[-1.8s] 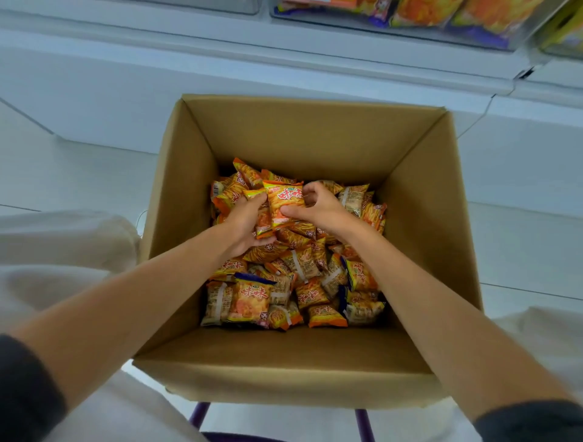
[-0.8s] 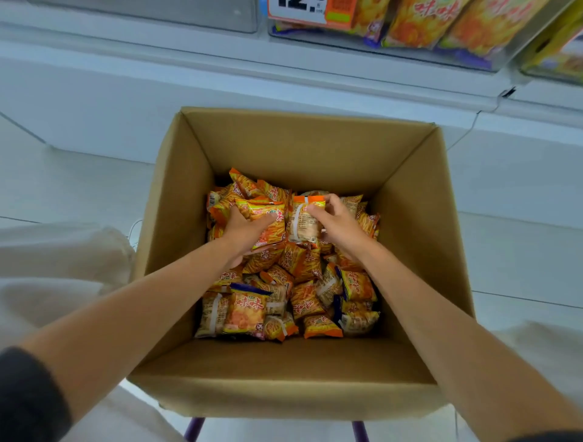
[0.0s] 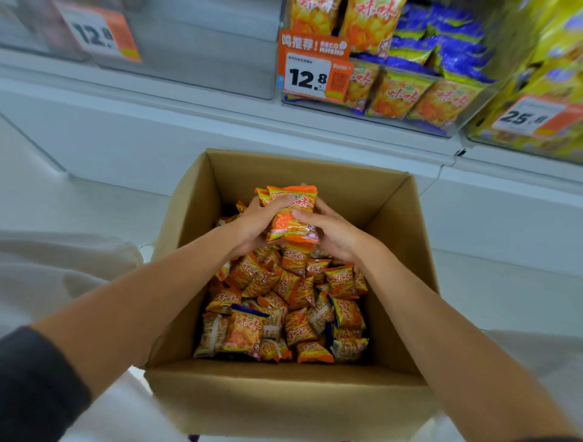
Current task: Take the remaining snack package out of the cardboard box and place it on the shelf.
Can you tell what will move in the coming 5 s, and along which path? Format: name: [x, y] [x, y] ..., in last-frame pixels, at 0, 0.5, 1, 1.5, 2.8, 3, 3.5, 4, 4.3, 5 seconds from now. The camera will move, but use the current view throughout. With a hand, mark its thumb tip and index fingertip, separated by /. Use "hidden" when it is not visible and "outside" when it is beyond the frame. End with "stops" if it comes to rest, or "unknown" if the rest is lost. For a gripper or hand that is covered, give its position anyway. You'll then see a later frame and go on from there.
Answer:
bunch of orange snack packets: [291, 214] [202, 62] outside outside outside outside outside stops
left hand: [301, 198]/[291, 202] [200, 18]/[208, 48] outside outside outside outside outside [256, 189]/[251, 188] [247, 243]/[241, 220] [257, 244]/[250, 228]
right hand: [291, 216]/[295, 192] [191, 63]/[202, 51] outside [171, 17]/outside [159, 3]/outside [155, 16]/outside [193, 1]/outside [298, 200]/[295, 197] [319, 251]/[315, 252] [298, 269]/[299, 260]

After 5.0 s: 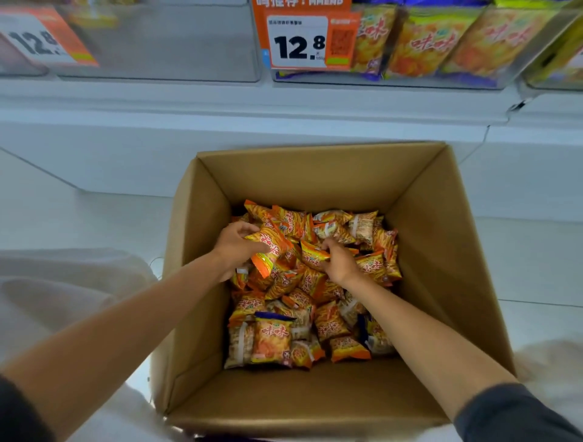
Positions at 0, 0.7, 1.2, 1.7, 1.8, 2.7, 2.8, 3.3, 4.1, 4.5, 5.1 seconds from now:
bunch of orange snack packets: [270, 248] [264, 173] outside outside outside outside outside outside [107, 2] [105, 7] outside
left hand: [271, 249]/[262, 231] [242, 131]/[265, 156] outside [118, 4]/outside [122, 47]/outside outside outside outside outside outside outside
right hand: [321, 263]/[321, 253] [265, 145]/[264, 132] outside outside outside outside outside outside [81, 14]/outside [72, 15]/outside outside

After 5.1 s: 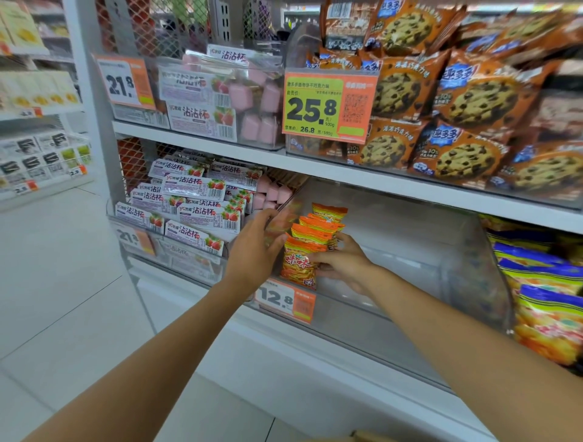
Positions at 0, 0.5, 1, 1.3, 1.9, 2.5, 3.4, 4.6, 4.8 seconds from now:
bunch of orange snack packets: [303, 256] [307, 242] stops
bunch of orange snack packets: hidden hidden hidden outside outside outside outside [374, 315] [328, 257]
left hand: [285, 235]/[276, 213] [371, 308]/[363, 305] outside outside outside outside outside [370, 306]/[345, 281] [345, 258]/[317, 229]
right hand: [306, 259]/[323, 239] [421, 322]/[416, 310] outside outside outside outside outside [375, 330]/[391, 255] [330, 272]/[347, 214]

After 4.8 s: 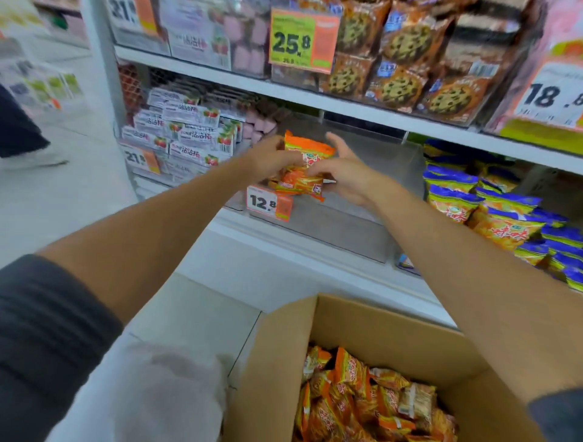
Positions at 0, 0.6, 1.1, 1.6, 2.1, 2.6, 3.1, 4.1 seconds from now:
bunch of orange snack packets: [302, 167] [284, 180] [280, 179] [282, 177] [278, 185] stops
bunch of orange snack packets: hidden hidden hidden hidden [371, 380] [360, 372] [363, 380] [396, 373]
left hand: [313, 163]/[295, 150] [283, 176]/[282, 156] [262, 181]/[268, 179] [269, 176]/[268, 169] [364, 314]/[362, 313] [358, 368]/[336, 357] [366, 386]/[345, 360] [387, 335]/[364, 350]
right hand: [302, 177]/[319, 137] [275, 198]/[283, 181] [278, 188]/[280, 184] [299, 185]/[300, 173] [386, 322]/[381, 322] [415, 407]/[412, 405] [405, 393]/[404, 369] [401, 347]/[395, 354]

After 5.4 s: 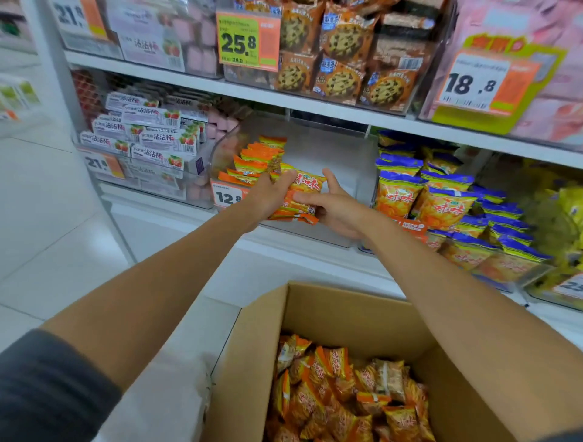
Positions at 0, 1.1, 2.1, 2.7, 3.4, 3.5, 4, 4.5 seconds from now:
bunch of orange snack packets: [297, 194] [296, 163] stops
bunch of orange snack packets: hidden hidden hidden hidden [335, 378] [331, 383] [323, 385] [351, 339]
left hand: [293, 168]/[288, 181] [277, 150]/[276, 145] [326, 221]/[321, 222] [305, 383]/[319, 373] [342, 375]/[323, 357] [342, 377]/[324, 362] [330, 364]/[306, 354] [362, 324]/[341, 325]
right hand: [292, 200]/[316, 175] [293, 171]/[312, 150] [341, 231]/[338, 227] [374, 402]/[370, 398] [393, 389]/[386, 384] [402, 392]/[391, 379] [379, 384]/[376, 375] [365, 334]/[362, 315]

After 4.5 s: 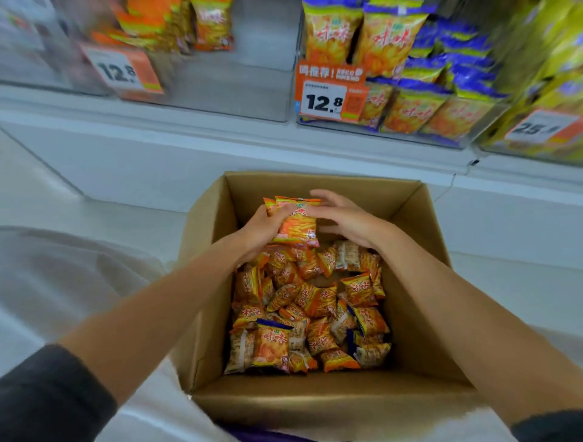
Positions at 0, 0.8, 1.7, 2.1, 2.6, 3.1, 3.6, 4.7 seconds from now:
bunch of orange snack packets: [294, 221] [205, 12] [202, 39] [201, 38] [201, 38] [201, 38] hidden hidden
orange snack packet: hidden hidden hidden hidden hidden [286, 265] [302, 278] [288, 266]
left hand: [300, 202]/[288, 211] outside [193, 27]/[195, 4] [190, 23]/outside [257, 134]/[253, 129] [268, 260]/[278, 253] [301, 275]/[299, 260] [299, 277]/[279, 252]
right hand: [303, 212]/[305, 196] [199, 26]/[207, 10] [204, 49]/[215, 6] [213, 43]/outside [286, 135]/[280, 127] [346, 264]/[341, 261] [338, 275]/[334, 270] [319, 307]/[319, 292]

